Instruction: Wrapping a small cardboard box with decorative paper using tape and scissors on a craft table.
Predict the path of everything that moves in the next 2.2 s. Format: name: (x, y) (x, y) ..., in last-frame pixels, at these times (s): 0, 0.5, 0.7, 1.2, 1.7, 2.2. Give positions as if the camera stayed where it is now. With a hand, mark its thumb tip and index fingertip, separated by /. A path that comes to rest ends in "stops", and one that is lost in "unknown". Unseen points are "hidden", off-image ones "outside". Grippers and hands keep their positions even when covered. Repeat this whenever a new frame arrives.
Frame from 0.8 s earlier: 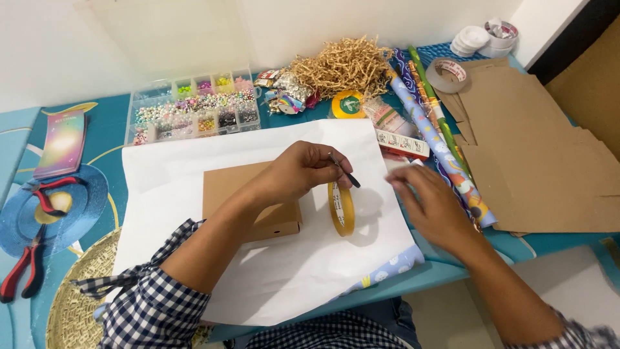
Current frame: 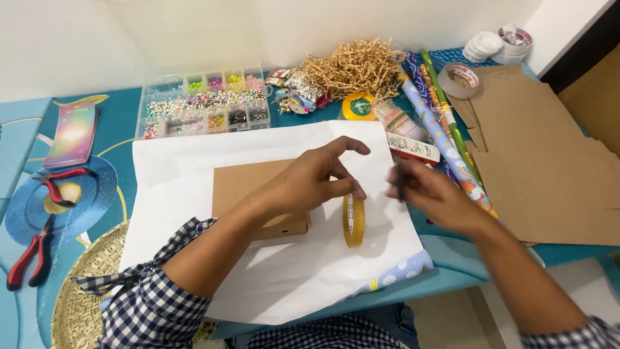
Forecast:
black-handled scissors: (399, 180) (384, 185) (389, 179) (388, 176) (379, 180) (396, 189)
yellowish clear tape roll: (354, 219) (350, 211) (346, 191) (346, 197) stops
left hand: (356, 190)/(366, 159) (358, 178)/(364, 163) (351, 165)/(349, 160) (348, 169)/(352, 171) (353, 169)/(354, 168) (351, 177)/(345, 175)
right hand: (396, 195)/(385, 181) (349, 214)/(385, 178) (345, 201)/(376, 171) (351, 211)/(376, 175) (366, 216)/(385, 172) (396, 224)/(427, 199)

